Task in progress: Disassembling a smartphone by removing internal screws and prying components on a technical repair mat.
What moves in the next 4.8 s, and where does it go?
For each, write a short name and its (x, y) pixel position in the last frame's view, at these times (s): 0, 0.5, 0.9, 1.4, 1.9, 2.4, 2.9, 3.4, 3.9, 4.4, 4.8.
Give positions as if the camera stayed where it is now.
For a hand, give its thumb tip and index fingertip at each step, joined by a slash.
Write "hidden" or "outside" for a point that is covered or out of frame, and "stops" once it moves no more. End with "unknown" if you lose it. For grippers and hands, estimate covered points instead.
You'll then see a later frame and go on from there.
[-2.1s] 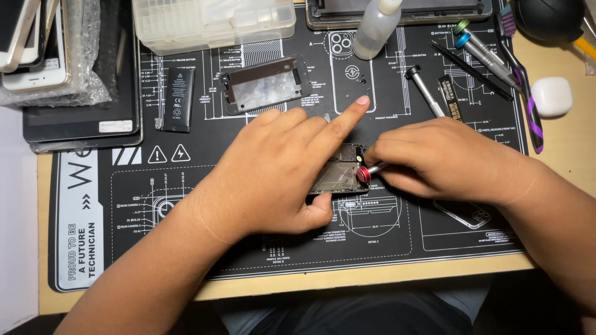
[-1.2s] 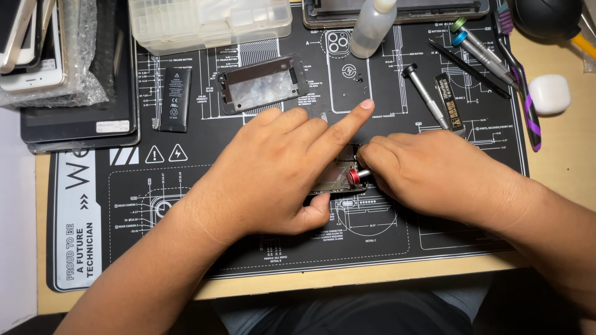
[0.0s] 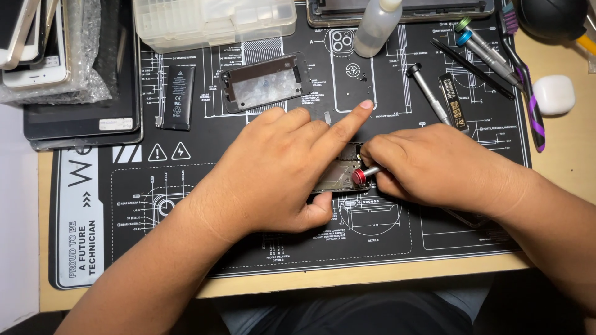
opened smartphone chassis: (331, 169) (331, 170) (332, 171) (333, 171) (332, 170) (331, 169) (330, 169) (339, 142) (343, 132) (352, 159) (354, 162)
red-capped precision screwdriver: (374, 169) (376, 170) (376, 170) (385, 180) (381, 185) (383, 183) (384, 182) (384, 179) (390, 189) (391, 244) (397, 246)
left hand: (325, 195)/(366, 104) (328, 196)/(368, 106) (327, 195)/(368, 105) (328, 198)/(368, 103) (328, 197)/(368, 104) (327, 194)/(371, 101) (319, 198)/(361, 110) (341, 184)/(343, 94) (342, 131)/(337, 70) (355, 131)/(357, 95) (356, 127)/(367, 108)
right hand: (385, 177)/(389, 164) (389, 176)/(394, 167) (388, 179)/(391, 165) (383, 185)/(389, 169) (388, 174)/(394, 170) (382, 182)/(391, 169) (384, 180)/(391, 169) (383, 184)/(384, 167) (369, 186)/(378, 173) (382, 223)/(381, 211) (377, 225)/(384, 214)

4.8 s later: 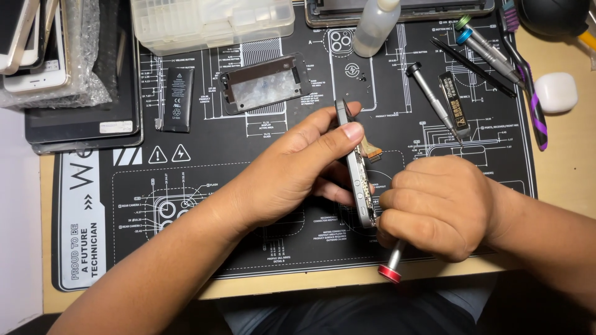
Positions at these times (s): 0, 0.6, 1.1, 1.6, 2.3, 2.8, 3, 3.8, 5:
opened smartphone chassis: (355, 164) (354, 166) (345, 153) (323, 110) (393, 179) (404, 192) (403, 192) (388, 196) (317, 138)
red-capped precision screwdriver: (399, 248) (398, 253) (404, 221) (427, 135) (408, 128) (402, 132) (398, 133) (384, 136) (406, 102)
black-capped silver screwdriver: (430, 97) (430, 97) (430, 97) (430, 97) (430, 97) (430, 97) (430, 97) (430, 97) (436, 85)
left hand: (355, 129)/(367, 108) (357, 132)/(367, 111) (344, 116)/(351, 96) (354, 162)/(303, 38) (375, 212)/(405, 139) (385, 203)/(423, 166) (383, 207)/(423, 161) (381, 219)/(413, 186) (340, 183)/(289, 104)
right hand: (378, 227)/(385, 216) (383, 234)/(383, 227) (377, 212)/(374, 194) (383, 146)/(367, 147) (372, 142)/(390, 161) (372, 168)/(362, 156) (368, 166)/(370, 167) (371, 157)/(379, 157) (401, 108)/(410, 98)

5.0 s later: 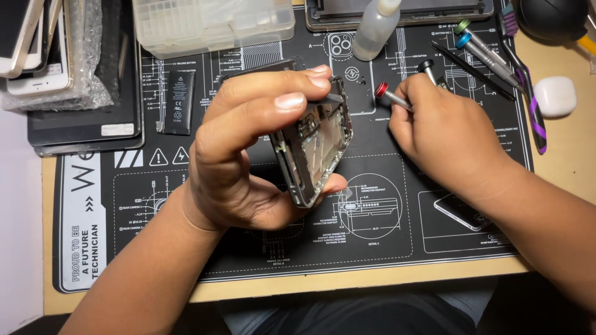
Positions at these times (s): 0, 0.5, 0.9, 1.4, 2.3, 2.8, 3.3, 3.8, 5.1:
opened smartphone chassis: (314, 141) (320, 145) (325, 149) (342, 135) (336, 174) (330, 181) (326, 182) (327, 184) (329, 188)
red-capped precision screwdriver: (405, 104) (411, 104) (427, 92) (411, 115) (404, 147) (420, 119) (471, 88) (437, 132) (398, 171)
left hand: (337, 185)/(286, 108) (343, 189)/(305, 110) (344, 191)/(305, 116) (349, 183)/(319, 70) (320, 205)/(343, 145) (318, 212)/(334, 151) (319, 212)/(335, 153) (324, 218)/(322, 159) (334, 182)/(335, 170)
right hand: (400, 111)/(409, 101) (403, 108)/(406, 102) (416, 93)/(403, 84) (390, 128)/(383, 127) (376, 166)/(379, 171) (402, 132)/(388, 128) (463, 89)/(467, 51) (416, 147)/(491, 82) (385, 191)/(417, 152)

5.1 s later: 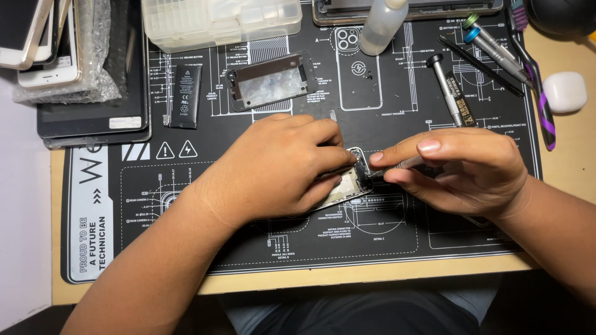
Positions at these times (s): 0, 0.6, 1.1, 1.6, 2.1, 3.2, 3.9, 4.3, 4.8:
red-capped precision screwdriver: (406, 165) (405, 175) (408, 178) (411, 180) (402, 179) (399, 165) (415, 144) (450, 72) (439, 71)
left hand: (340, 177)/(342, 164) (341, 173)/(353, 157) (387, 190)/(397, 173) (388, 189)/(395, 171) (340, 173)/(369, 165) (321, 150)/(346, 145) (323, 155)/(345, 147) stops
right hand: (391, 185)/(426, 144) (387, 209)/(415, 169) (395, 186)/(400, 178) (403, 183)/(412, 172) (386, 199)/(413, 176) (393, 175)/(411, 149) (412, 156)/(450, 108) (448, 65)/(463, 49) (441, 65)/(456, 49)

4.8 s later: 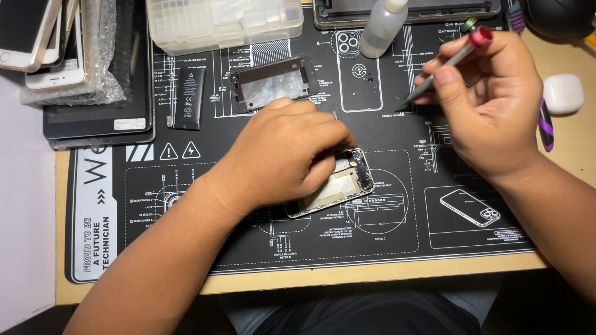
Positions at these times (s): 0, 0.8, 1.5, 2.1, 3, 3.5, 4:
red-capped precision screwdriver: (440, 73) (417, 112) (459, 110) (422, 159) (395, 166) (394, 165) (398, 180)
left hand: (327, 155)/(346, 149) (326, 156)/(347, 146) (342, 170)/(351, 152) (350, 199)/(345, 148) (345, 196)/(341, 145) stops
right hand: (441, 67)/(456, 51) (404, 122)/(402, 107) (431, 109)/(424, 109) (456, 142)/(402, 159) (385, 181)/(425, 143) (381, 179)/(427, 139) (379, 194)/(410, 176)

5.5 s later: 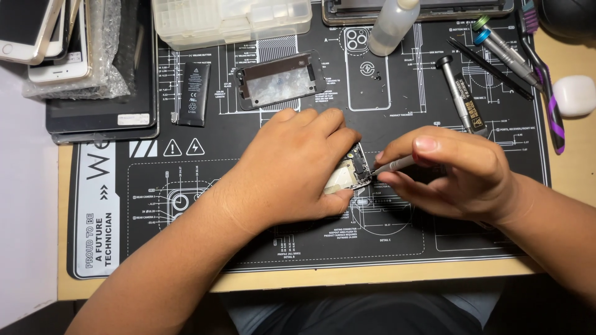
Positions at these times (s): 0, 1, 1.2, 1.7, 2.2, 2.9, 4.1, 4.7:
red-capped precision screwdriver: (400, 164) (421, 139) (475, 79) (465, 77) (460, 87) (445, 110) (464, 144) (422, 157)
right hand: (386, 180)/(423, 146) (409, 162)/(469, 95) (441, 92)/(460, 62) (441, 81)/(462, 69) (439, 93)/(455, 78) (423, 119)/(419, 120) (417, 145)/(424, 119) (404, 175)/(460, 128)

